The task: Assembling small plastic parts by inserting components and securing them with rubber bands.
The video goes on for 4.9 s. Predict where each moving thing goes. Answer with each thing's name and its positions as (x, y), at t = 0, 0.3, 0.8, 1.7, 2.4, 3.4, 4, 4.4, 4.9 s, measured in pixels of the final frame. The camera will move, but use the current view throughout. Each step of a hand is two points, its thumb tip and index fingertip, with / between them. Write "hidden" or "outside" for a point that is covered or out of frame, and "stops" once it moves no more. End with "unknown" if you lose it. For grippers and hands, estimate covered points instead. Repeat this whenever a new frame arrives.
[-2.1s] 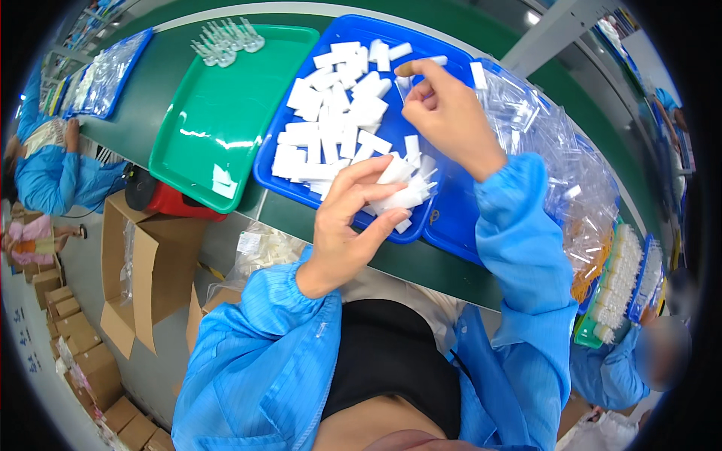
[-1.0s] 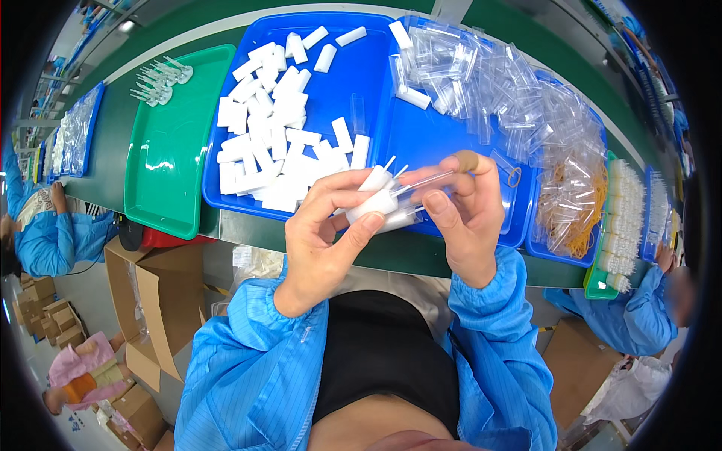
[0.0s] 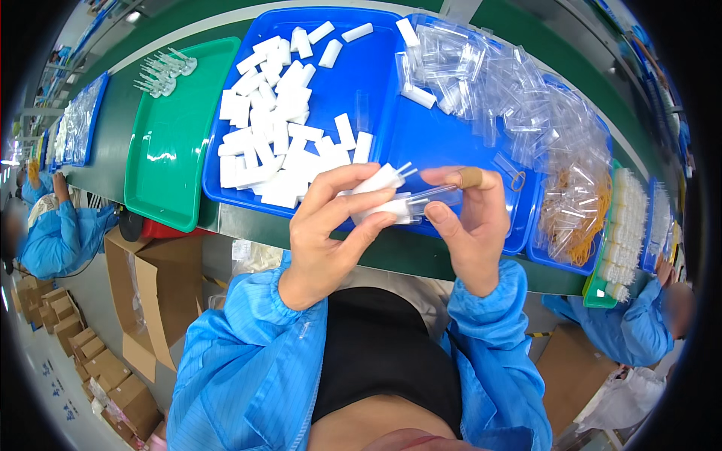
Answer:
pronged holder with white wedge blocks: (384, 196) (395, 195) (394, 206) (326, 173) (379, 191) (388, 204) (384, 201) (404, 197) (402, 201)
clear plastic sleeve: (362, 109) (362, 109) (362, 109) (340, 88) (423, 176) (435, 192) (424, 191) (440, 193) hidden
left hand: (387, 217)/(389, 192) (382, 219)/(388, 191) (374, 238)/(368, 201) (323, 195)/(308, 173) (373, 214)/(364, 191) (390, 216)/(387, 199) (392, 214)/(387, 188) (377, 220)/(376, 181) (388, 232)/(379, 193)
right hand: (432, 201)/(456, 175) (435, 193)/(452, 171) (410, 221)/(428, 184) (353, 98)/(352, 80) (411, 177)/(445, 145) (414, 197)/(458, 178) (421, 189)/(439, 173) (453, 180)/(470, 160) (422, 210)/(438, 181)

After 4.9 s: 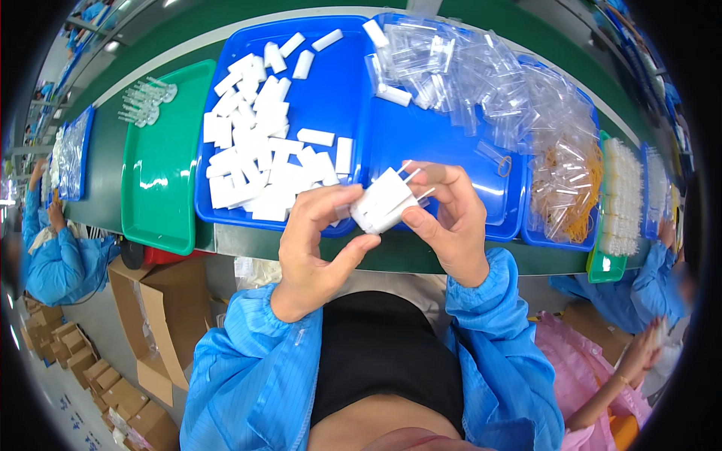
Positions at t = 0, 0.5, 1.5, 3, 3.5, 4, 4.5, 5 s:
pronged holder with white wedge blocks: (384, 202) (379, 201) (396, 203) (392, 210) (393, 201) (410, 215) (400, 220) (398, 208)
clear plastic sleeve: (492, 153) (480, 160) (458, 171) (438, 211) (431, 203) (421, 228) hidden hidden
left hand: (374, 235)/(360, 197) (380, 232)/(375, 195) (391, 230)/(388, 203) (395, 224)/(393, 207) (390, 223)/(394, 196) (388, 247)/(389, 223) (398, 250)/(400, 211) (395, 230)/(393, 197)
right hand: (405, 209)/(418, 177) (464, 159)/(468, 138) (454, 175)/(461, 154) (415, 208)/(432, 194) (415, 199)/(423, 185) (418, 227)/(434, 196) (413, 248)/(425, 215) (462, 132)/(470, 112)

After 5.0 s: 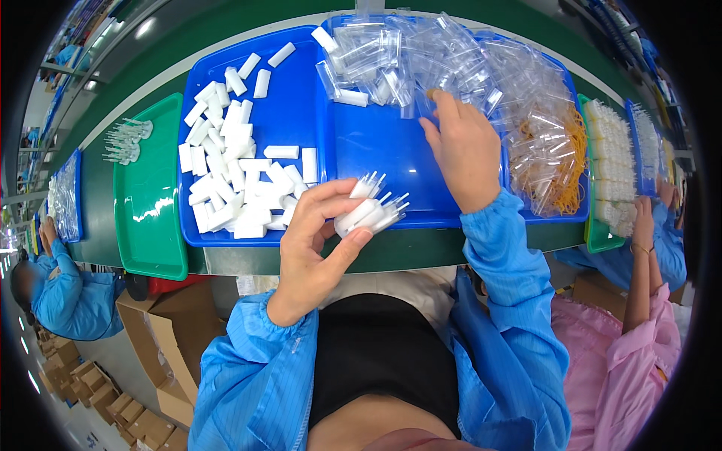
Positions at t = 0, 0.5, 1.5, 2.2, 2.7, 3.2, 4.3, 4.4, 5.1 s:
pronged holder with white wedge blocks: (368, 209) (362, 208) (364, 215) (364, 207) (375, 216) (372, 227) (348, 204) (349, 203) (366, 204)
clear plastic sleeve: (429, 106) (440, 149) (398, 210) (396, 206) (386, 227) hidden hidden hidden hidden
yellow rubber band: (459, 180) (459, 180) (459, 180) (459, 180) (459, 180) (459, 180) (417, 190) (413, 193) (418, 216)
left hand: (369, 231)/(361, 199) (367, 229)/(364, 203) (364, 224)/(362, 209) (366, 230)/(366, 199) (365, 253)/(361, 234) (393, 257)/(383, 209) (398, 222)/(382, 186) (401, 219)/(384, 184) (404, 216)/(385, 204)
right hand: (429, 122)/(433, 100) (424, 168)/(437, 126) (391, 208)/(397, 186) (389, 211)/(392, 188) (389, 229)/(398, 200) (398, 244)/(388, 220) (427, 196)/(437, 181) (423, 201)/(432, 186) (462, 217)/(474, 154)

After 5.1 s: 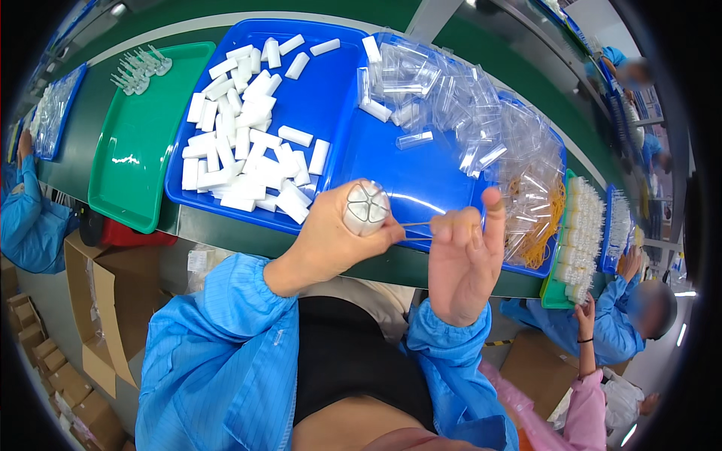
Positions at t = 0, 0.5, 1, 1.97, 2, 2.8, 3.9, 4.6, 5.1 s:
pronged holder with white wedge blocks: (367, 207) (370, 231) (398, 280) (388, 223) (392, 224) (387, 239) (379, 250) (387, 236) (403, 239)
yellow rubber band: (415, 230) (408, 239) (443, 212) (389, 224) (393, 224) (386, 236) (379, 247) (385, 246) (400, 245)
left hand: (399, 227)/(385, 212) (392, 266)/(383, 241) (419, 304)/(430, 262) (400, 261)/(390, 178) (400, 267)/(390, 181) (363, 275)/(371, 198) (360, 272)/(385, 219) (368, 268)/(388, 214) (388, 283)/(399, 211)
right hand: (457, 239)/(480, 189) (386, 266)/(413, 217) (451, 194)/(472, 146) (388, 254)/(408, 194) (389, 253)/(413, 190) (379, 277)/(412, 195) (380, 284)/(395, 214) (381, 270)/(400, 196) (421, 253)/(398, 184)

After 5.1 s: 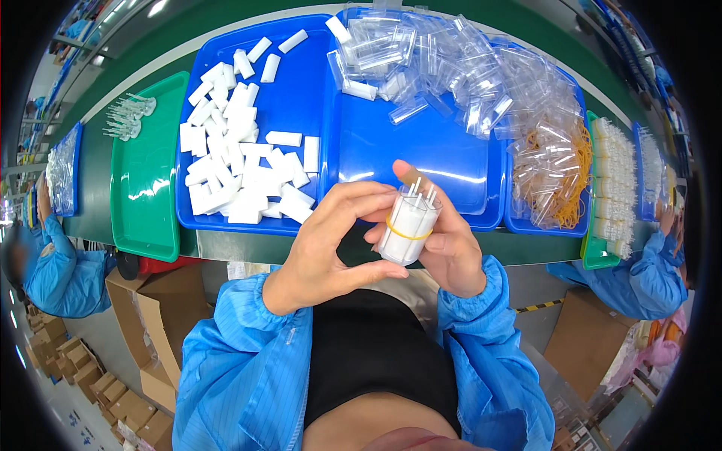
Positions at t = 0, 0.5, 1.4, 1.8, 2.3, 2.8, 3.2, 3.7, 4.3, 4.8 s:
pronged holder with white wedge blocks: (408, 225) (398, 208) (614, 251) hidden hidden hidden hidden hidden hidden hidden
yellow rubber band: (407, 232) (391, 220) (610, 251) hidden hidden hidden hidden hidden hidden hidden
clear holder with thin white prongs: hidden hidden hidden hidden (124, 135) (124, 135) (131, 122) (145, 161) (241, 312) (310, 286)
white wedge block: (270, 68) (270, 68) (270, 68) (270, 68) (270, 68) (270, 68) (270, 68) (282, 76) (360, 122) (363, 189)
left hand: (401, 274)/(397, 197) (400, 245)/(385, 180) (380, 222)/(387, 194) (387, 230)/(397, 202) (273, 184)/(270, 164) (153, 145)/(151, 138) (138, 126)/(137, 120) (158, 195)/(145, 187) (265, 277)/(242, 264) (321, 296)/(298, 285)
right hand: (428, 238)/(396, 166) (417, 217)/(400, 172) (608, 252)/(619, 262) (612, 263)/(620, 266) (377, 143)/(354, 126) (296, 76)/(285, 73) (308, 91)/(293, 86) (272, 80)/(256, 73) (362, 138)/(343, 96) (376, 174)/(370, 149)

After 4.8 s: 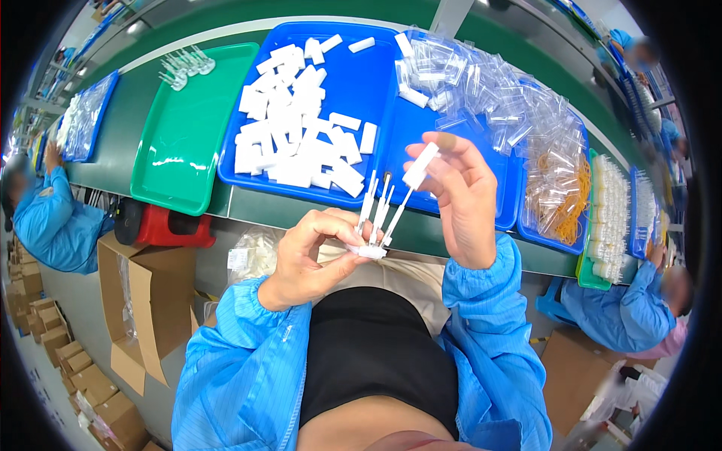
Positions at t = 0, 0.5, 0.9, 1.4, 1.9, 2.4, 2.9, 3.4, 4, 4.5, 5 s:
clear holder with thin white prongs: (376, 229) (357, 168) (348, 158) (333, 153) (402, 169) (421, 183) (399, 165) (330, 150) (371, 152) (420, 180) (421, 183)
white wedge block: (421, 166) (376, 178) (367, 159) (349, 155) (409, 174) hidden hidden hidden (382, 161) (426, 192) (426, 194)
white wedge block: (361, 45) (361, 45) (361, 44) (371, 75) (444, 151) (446, 167) (406, 179) hidden hidden (413, 182) (413, 182)
white wedge block: (344, 121) (344, 121) (344, 121) (344, 121) (344, 121) (344, 121) (344, 121) (338, 117) (426, 131) (457, 145) (445, 144)
left hand: (365, 257)/(351, 238) (351, 204)/(352, 179) (347, 194)/(348, 171) (332, 190)/(332, 169) (384, 207)/(402, 188) (401, 218)/(418, 199) (378, 196)/(383, 182) (323, 181)/(319, 165) (356, 189)/(366, 174) (394, 223)/(413, 207) (392, 218)/(411, 205)
right hand: (437, 152)/(431, 135) (391, 179)/(379, 158) (378, 52)/(368, 42) (360, 89)/(360, 72) (453, 147)/(440, 125) (458, 159)/(445, 143) (421, 192)/(407, 169) (357, 119)/(347, 111) (431, 126)/(427, 111) (463, 140)/(464, 126) (454, 140)/(455, 139)

